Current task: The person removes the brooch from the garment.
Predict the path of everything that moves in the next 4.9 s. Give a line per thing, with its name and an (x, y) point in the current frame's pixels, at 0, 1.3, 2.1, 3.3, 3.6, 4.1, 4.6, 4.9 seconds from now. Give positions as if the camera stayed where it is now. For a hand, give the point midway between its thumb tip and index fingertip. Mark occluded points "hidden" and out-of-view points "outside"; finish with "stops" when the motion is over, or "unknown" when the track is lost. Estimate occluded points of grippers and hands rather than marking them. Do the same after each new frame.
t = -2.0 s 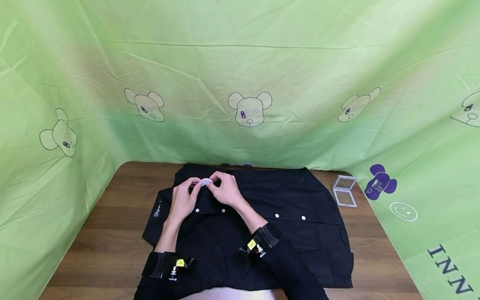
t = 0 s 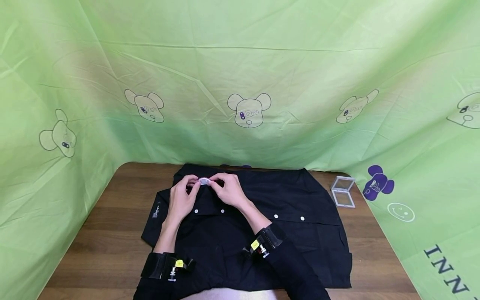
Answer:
round red pin brooch: (204, 181) (204, 181) (208, 179) (248, 184) (253, 185) (259, 184) (262, 180) (263, 179)
left hand: (202, 181) (204, 188) (203, 189) (224, 188) (231, 192) (233, 192) (239, 184) (253, 177)
right hand: (212, 182) (211, 183) (215, 180) (257, 187) (262, 188) (268, 186) (272, 184) (274, 181)

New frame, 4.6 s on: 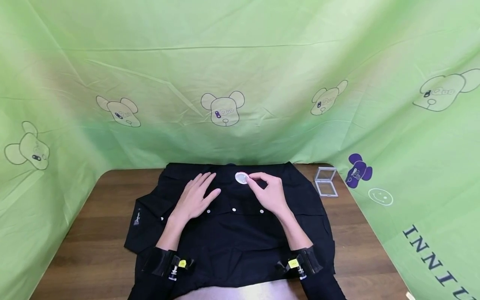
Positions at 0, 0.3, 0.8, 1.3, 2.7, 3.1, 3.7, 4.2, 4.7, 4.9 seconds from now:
round red pin brooch: (241, 178) (241, 176) (238, 179) (237, 179) (241, 181) (242, 181) (239, 180) (235, 182) (234, 186) (233, 188)
left hand: (221, 183) (231, 175) (236, 180) (235, 181) (239, 184) (240, 185) (237, 183) stops
right hand: (252, 180) (251, 177) (249, 179) (247, 181) (247, 182) (248, 183) (246, 182) (245, 181) (241, 186) (240, 188)

